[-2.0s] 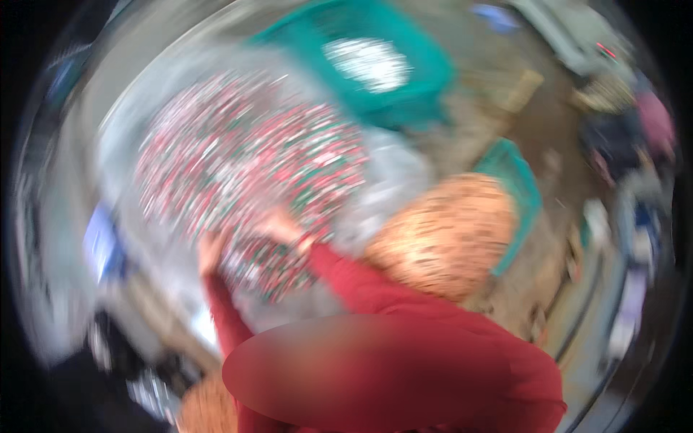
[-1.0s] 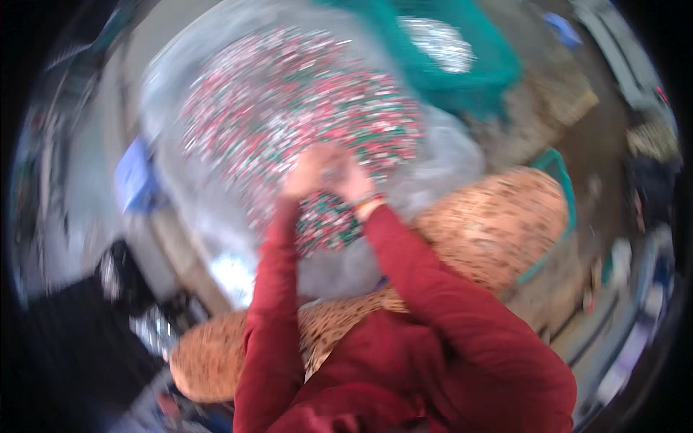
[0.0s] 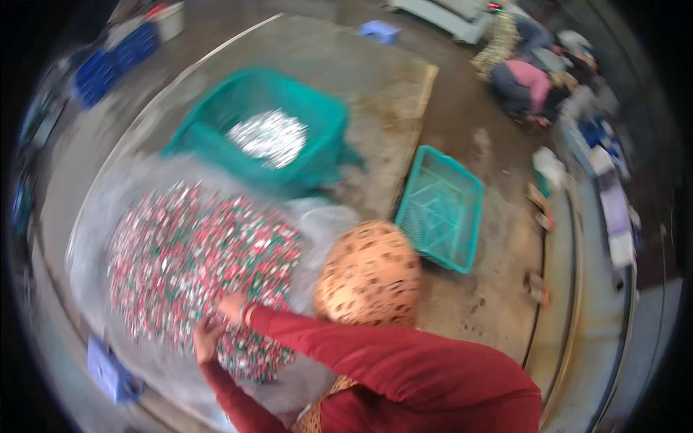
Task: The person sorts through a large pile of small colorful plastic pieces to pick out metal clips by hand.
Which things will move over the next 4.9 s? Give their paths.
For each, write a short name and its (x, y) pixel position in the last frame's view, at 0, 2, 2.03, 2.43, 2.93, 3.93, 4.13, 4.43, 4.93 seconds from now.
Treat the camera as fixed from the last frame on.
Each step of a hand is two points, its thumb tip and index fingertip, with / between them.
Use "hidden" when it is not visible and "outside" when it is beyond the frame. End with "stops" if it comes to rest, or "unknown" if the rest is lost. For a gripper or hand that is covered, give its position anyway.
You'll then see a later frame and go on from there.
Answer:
handful of small metal clips: hidden hidden hidden (271, 254) (259, 274) (239, 314) (248, 297) hidden hidden
left hand: (224, 319)/(217, 306) (194, 304)/(202, 302) (198, 302)/(207, 301) (222, 300)/(221, 305) (212, 297)/(209, 293) (230, 297)/(227, 297) (222, 284)/(220, 279) (242, 311)/(233, 296) (221, 326)/(227, 329)
right hand: (230, 308)/(226, 296) (247, 278)/(257, 278) (246, 275)/(256, 277) (256, 242)/(258, 251) (259, 261)/(254, 264) (229, 297)/(225, 302) (240, 277)/(241, 287) (236, 283)/(247, 299) (261, 235)/(266, 247)

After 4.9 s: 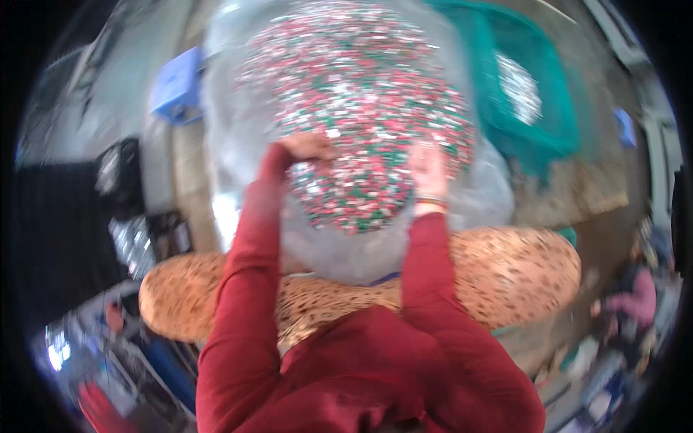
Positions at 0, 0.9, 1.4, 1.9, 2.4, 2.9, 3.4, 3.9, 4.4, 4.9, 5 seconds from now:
handful of small metal clips: hidden (380, 159) (414, 141) hidden hidden hidden (422, 148) hidden hidden hidden hidden
left hand: (332, 157)/(332, 163) (341, 140)/(339, 138) (348, 137)/(343, 135) (373, 152)/(372, 153) (351, 133)/(351, 134) (347, 137)/(342, 135) (341, 120)/(351, 125) (374, 148)/(362, 153) (340, 116)/(343, 122) (345, 134)/(339, 130) (342, 127)/(341, 128)
right hand: (449, 140)/(443, 152) (385, 151)/(387, 154) (423, 121)/(415, 142) (447, 136)/(435, 150) (387, 161)/(389, 160) (386, 151)/(392, 157) (420, 130)/(413, 134) (394, 139)/(393, 144) (383, 149)/(384, 148) (376, 140)/(375, 149) (390, 131)/(381, 140)

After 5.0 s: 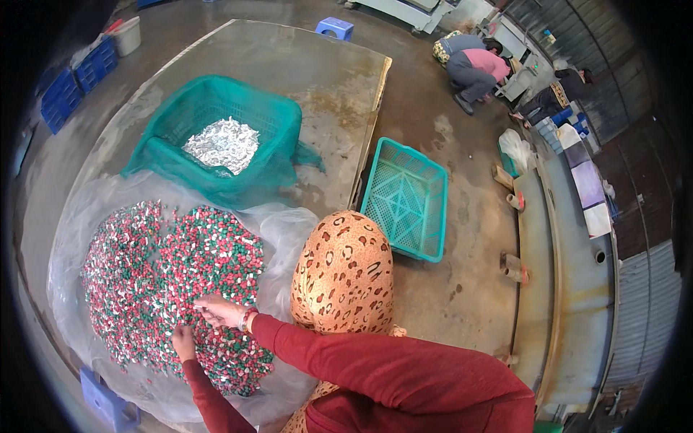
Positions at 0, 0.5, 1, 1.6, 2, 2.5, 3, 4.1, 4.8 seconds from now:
handful of small metal clips: hidden hidden (222, 270) hidden hidden hidden (217, 292) hidden (231, 298)
left hand: (186, 328)/(187, 328) (205, 300)/(207, 288) (234, 317)/(230, 314) (208, 327)/(209, 321) (202, 337)/(194, 320) (204, 342)/(199, 335) (167, 330)/(185, 341) (169, 347)/(171, 351) (191, 330)/(186, 333)
right hand: (197, 300)/(201, 312) (219, 317)/(210, 297) (211, 244)/(219, 265) (213, 292)/(217, 299) (232, 308)/(230, 304) (219, 304)/(220, 303) (205, 280)/(203, 284) (219, 325)/(223, 324) (210, 282)/(215, 292)

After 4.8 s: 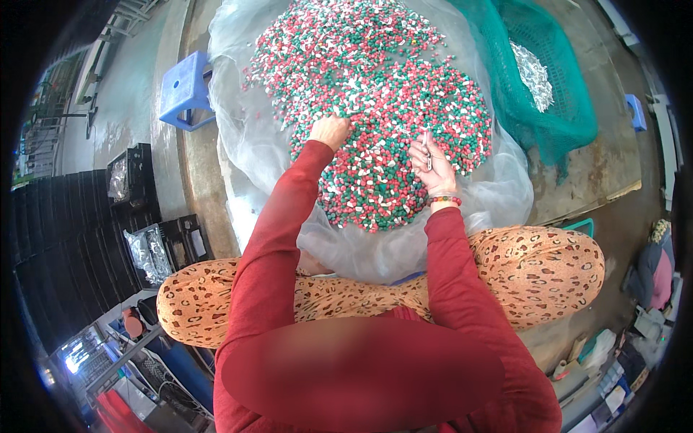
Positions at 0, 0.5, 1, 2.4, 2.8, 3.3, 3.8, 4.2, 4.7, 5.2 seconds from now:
handful of small metal clips: (429, 161) (419, 154) (527, 97) hidden hidden hidden hidden hidden hidden hidden
left hand: (352, 131)/(343, 127) (409, 141)/(407, 131) (372, 93)/(375, 79) (365, 128)/(358, 127) (342, 102)/(338, 115) (396, 134)/(395, 135) (392, 139)/(390, 141) (405, 147)/(398, 144) (401, 151)/(389, 147) (410, 148)/(406, 154)
right hand: (432, 132)/(425, 142) (432, 132)/(412, 132) (563, 80)/(540, 72) (403, 133)/(404, 129) (391, 169)/(392, 165) (419, 163)/(422, 154) (417, 152)/(420, 150) (433, 137)/(443, 122) (434, 146)/(435, 147) (435, 158)/(441, 160)

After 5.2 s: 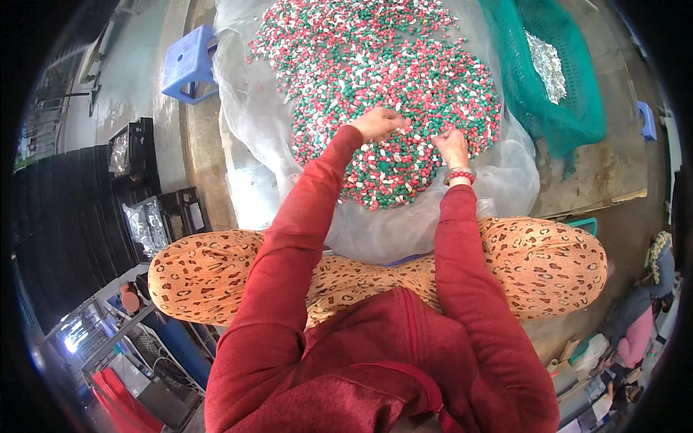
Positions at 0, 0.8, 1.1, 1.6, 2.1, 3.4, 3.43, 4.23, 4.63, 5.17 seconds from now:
handful of small metal clips: hidden hidden (421, 119) (420, 122) hidden (430, 113) (433, 113) (409, 110) hidden hidden
left hand: (407, 126)/(403, 132) (369, 133)/(366, 128) (391, 119)/(388, 109) (361, 87)/(361, 85) (337, 82)/(343, 75) (387, 62)/(378, 67) (383, 67)/(373, 71) (369, 77)/(360, 75) (356, 69)/(351, 70) (343, 71)/(340, 72)
right hand: (434, 137)/(440, 140) (482, 98)/(480, 107) (435, 105)/(423, 101) (426, 103)/(419, 104) (375, 62)/(379, 58) (435, 89)/(430, 99) (434, 91)/(430, 102) (423, 92)/(415, 99) (381, 58)/(377, 67) (364, 56)/(371, 62)

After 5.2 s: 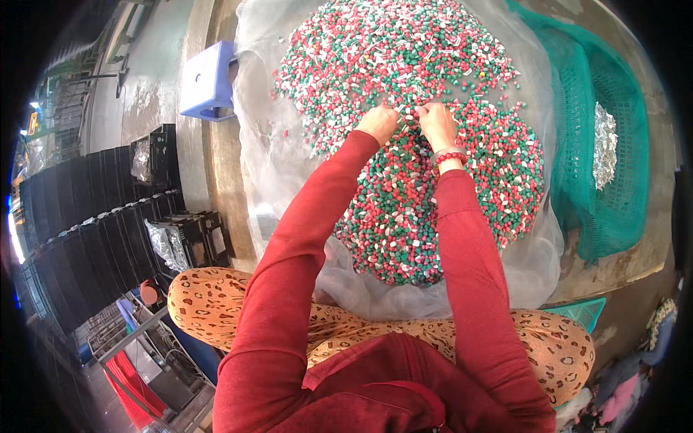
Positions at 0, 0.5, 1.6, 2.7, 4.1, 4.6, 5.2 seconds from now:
handful of small metal clips: hidden (370, 135) (378, 131) (378, 121) (377, 117) hidden hidden
left hand: (393, 121)/(389, 122) (366, 127)/(371, 123) (375, 116)/(383, 119) (381, 109)/(389, 107) (380, 101)/(385, 107) (391, 114)/(388, 123) (389, 96)/(387, 100)
right hand: (418, 110)/(426, 116) (432, 116)/(425, 126) (422, 144)/(424, 140) (419, 149)/(422, 147) (447, 134)/(445, 145) (434, 121)/(435, 119) (408, 133)/(408, 135)

